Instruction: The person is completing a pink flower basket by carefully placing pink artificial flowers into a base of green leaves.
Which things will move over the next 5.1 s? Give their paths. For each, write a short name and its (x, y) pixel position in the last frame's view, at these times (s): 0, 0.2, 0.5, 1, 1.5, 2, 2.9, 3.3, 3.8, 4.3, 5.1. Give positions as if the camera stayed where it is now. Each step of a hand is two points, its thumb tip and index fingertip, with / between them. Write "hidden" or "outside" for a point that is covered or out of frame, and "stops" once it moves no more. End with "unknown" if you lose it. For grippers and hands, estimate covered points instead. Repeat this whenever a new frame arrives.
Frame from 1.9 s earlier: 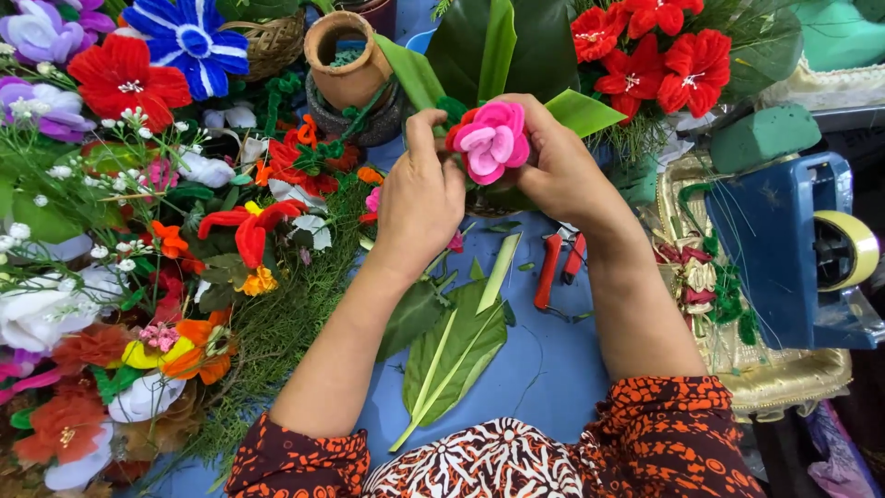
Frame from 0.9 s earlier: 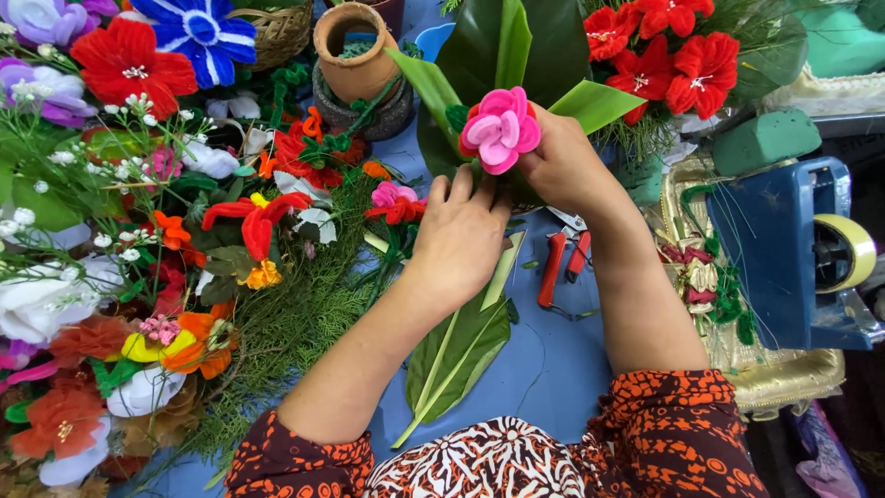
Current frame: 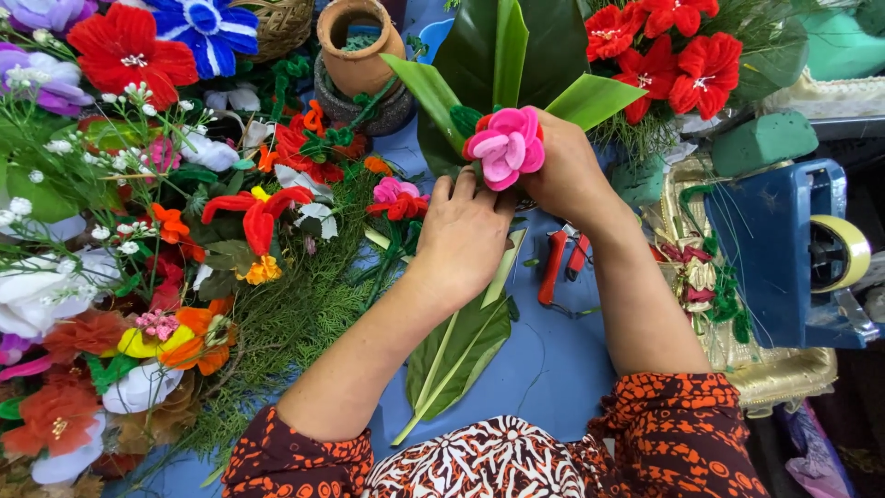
pink and red pipe-cleaner rose: (506, 145) (504, 144) (495, 151) (506, 140) (524, 155) (521, 151) (524, 158) (544, 160) stops
pink and red pipe-cleaner rose: (397, 198) (397, 198) (397, 198) (397, 198) (397, 198) (397, 198) (397, 198) (397, 198) (402, 200) (375, 173) (422, 95)
left hand: (504, 244)/(507, 194) (505, 242)/(508, 192) (506, 242)/(510, 194) (506, 242)/(508, 195) (474, 220)/(471, 199) (460, 145)/(434, 86) (451, 158)/(420, 111) (432, 171)/(411, 152) (398, 260)/(378, 254) (393, 228)/(396, 205) (463, 179)/(481, 165)
right hand: (493, 152)/(493, 138) (489, 147)/(498, 144) (495, 150)/(504, 153) (492, 141)/(500, 145) (508, 160)/(511, 135) (503, 151)/(505, 141) (501, 164)/(497, 128) (582, 119)/(557, 81) (602, 137)/(589, 123) (541, 190)/(525, 171) (489, 221)/(492, 208)

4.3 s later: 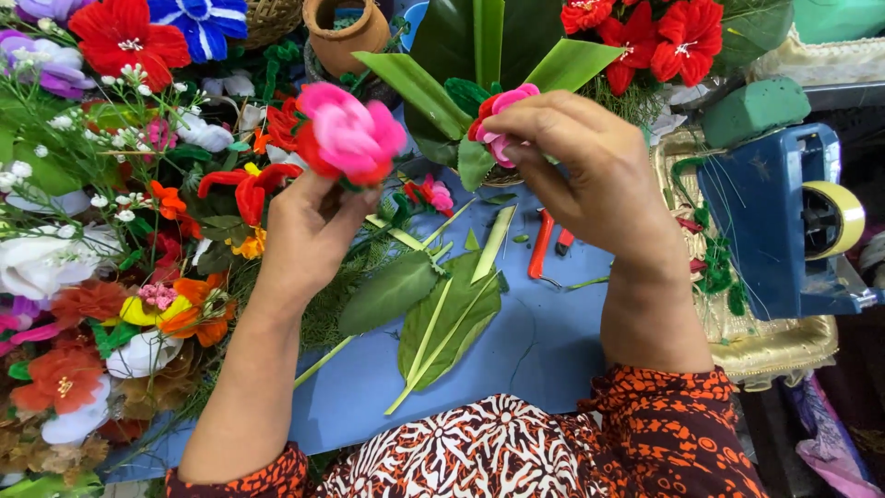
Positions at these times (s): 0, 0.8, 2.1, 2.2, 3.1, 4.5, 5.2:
pink and red pipe-cleaner rose: (346, 133) (366, 27) outside (336, 5) outside (580, 62) (604, 33)
left hand: (374, 196)/(376, 174) (426, 132)/(446, 121) (385, 105)/(404, 86) (404, 120)/(433, 102) (460, 145)/(474, 103) (502, 125)/(488, 90) (492, 128)/(481, 99)
right hand: (503, 143)/(486, 124) (463, 183)/(464, 169) (483, 192)/(457, 151) (491, 186)/(458, 166) (561, 83)/(558, 63) (536, 108)/(544, 108) (537, 77)/(539, 68)

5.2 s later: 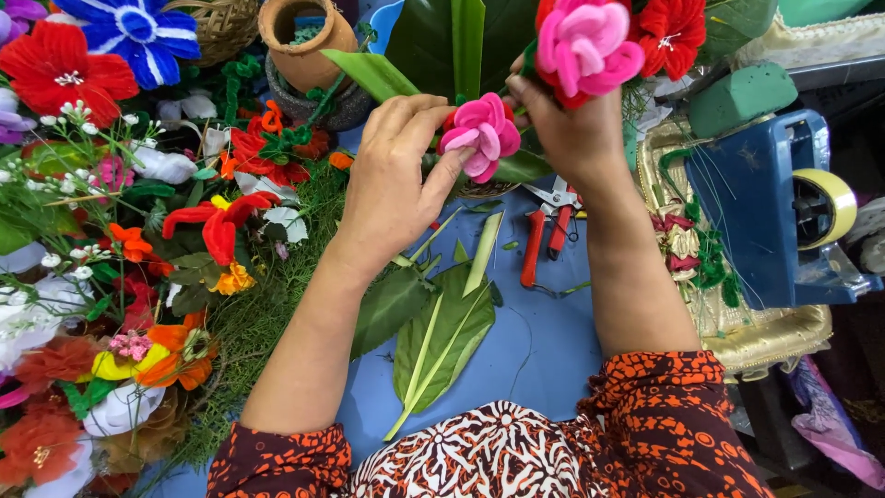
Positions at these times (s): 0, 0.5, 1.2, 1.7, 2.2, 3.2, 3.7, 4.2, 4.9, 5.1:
pink and red pipe-cleaner rose: (585, 46) (583, 69) (573, 92) (547, 69) (541, 80) (552, 67) (556, 67) (554, 71) (576, 67) (569, 69)
right hand: (515, 81)/(516, 72) (516, 109)/(527, 102) (527, 124)/(530, 120) (508, 104)/(513, 98) (512, 118)/(512, 106) (505, 105)/(510, 103) (519, 110)/(527, 111) (523, 115)/(522, 107) (541, 117)/(545, 103) (539, 124)/(548, 117)

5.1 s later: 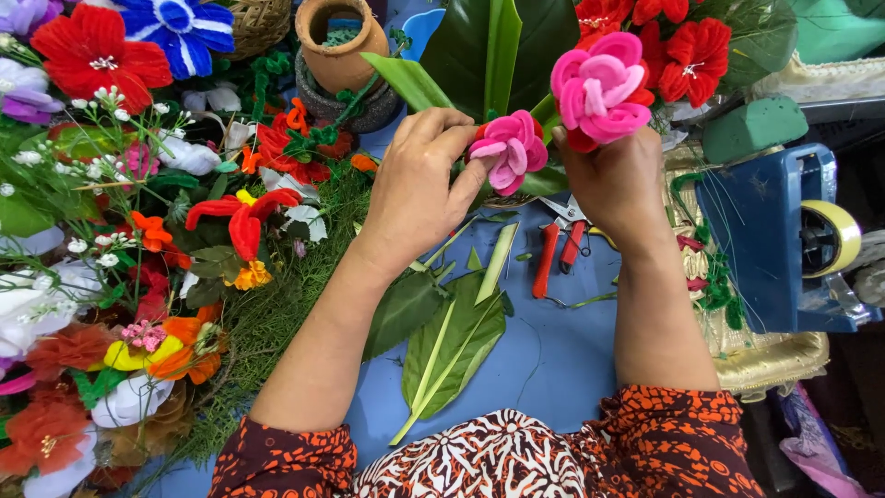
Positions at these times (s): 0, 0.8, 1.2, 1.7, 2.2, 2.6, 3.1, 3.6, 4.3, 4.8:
pink and red pipe-cleaner rose: (600, 90) (600, 91) (604, 94) (593, 96) (582, 102) (583, 103) (570, 99) (554, 85) (545, 61) (545, 61)
left hand: (490, 161)/(481, 138) (494, 164)/(485, 138) (493, 164)/(486, 138) (496, 162)/(488, 138) (498, 163)/(489, 139) (495, 162)/(490, 139) (495, 168)/(492, 141) (490, 164)/(483, 133) (494, 171)/(494, 134) (481, 177)/(487, 138)
right hand: (566, 141)/(575, 134) (558, 137)/(563, 126) (554, 134)/(561, 110) (545, 130)/(554, 110) (545, 140)/(548, 122) (543, 136)/(551, 115) (542, 144)/(548, 127) (526, 148)/(529, 130) (559, 141)/(558, 124) (563, 117)/(559, 115)

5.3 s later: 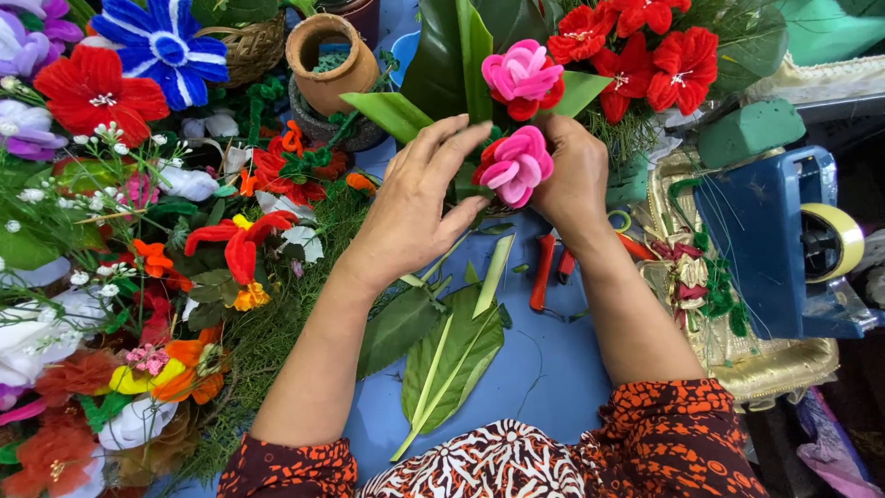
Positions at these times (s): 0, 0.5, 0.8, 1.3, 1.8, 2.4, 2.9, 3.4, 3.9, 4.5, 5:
pink and red pipe-cleaner rose: (514, 165) (520, 168) (514, 166) (507, 166) (502, 168) (504, 182) stops
pink and red pipe-cleaner rose: (523, 77) (529, 81) (570, 74) (598, 66) (626, 50) (594, 100) (532, 93) (545, 81) (534, 90) (530, 98) (521, 105)
left hand: (481, 205)/(490, 126) (486, 192)/(494, 123) (478, 190)/(489, 127) (467, 185)/(482, 132) (462, 178)/(475, 134) (458, 172)/(481, 143) (455, 174)/(483, 147) (459, 178)/(484, 150) (457, 182)/(484, 151) (466, 174)/(491, 148) (466, 173)/(491, 147)
right hand: (509, 149)/(525, 142) (506, 146)/(523, 133) (530, 128)/(540, 124) (554, 127)/(561, 137) (580, 111)/(590, 116) (532, 120)/(538, 104) (527, 134)/(528, 126) (519, 132)/(514, 116) (520, 139)/(508, 122) (528, 140)/(526, 138) (529, 140)/(527, 143)

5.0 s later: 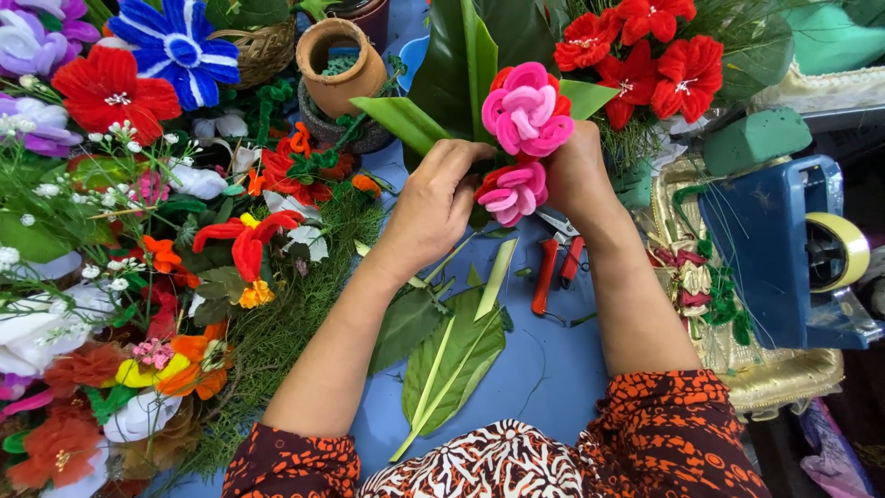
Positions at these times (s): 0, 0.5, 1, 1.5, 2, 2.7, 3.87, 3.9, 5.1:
pink and red pipe-cleaner rose: (527, 111) (520, 108) (514, 110) (510, 110) (508, 116) stops
left hand: (470, 177)/(495, 152) (467, 181)/(497, 156) (464, 183)/(497, 159) (463, 182)/(496, 160) (462, 184)/(493, 165) (460, 181)/(485, 161) (482, 193)/(482, 163) (482, 194)/(482, 163) (509, 211)/(478, 138)
right hand: (534, 145)/(532, 148) (528, 149)/(531, 149) (521, 154)/(527, 152) (518, 161)/(527, 157) (510, 160)/(526, 158) (534, 141)/(524, 104) (511, 193)/(507, 179) (511, 194)/(507, 178) (500, 180)/(508, 162)

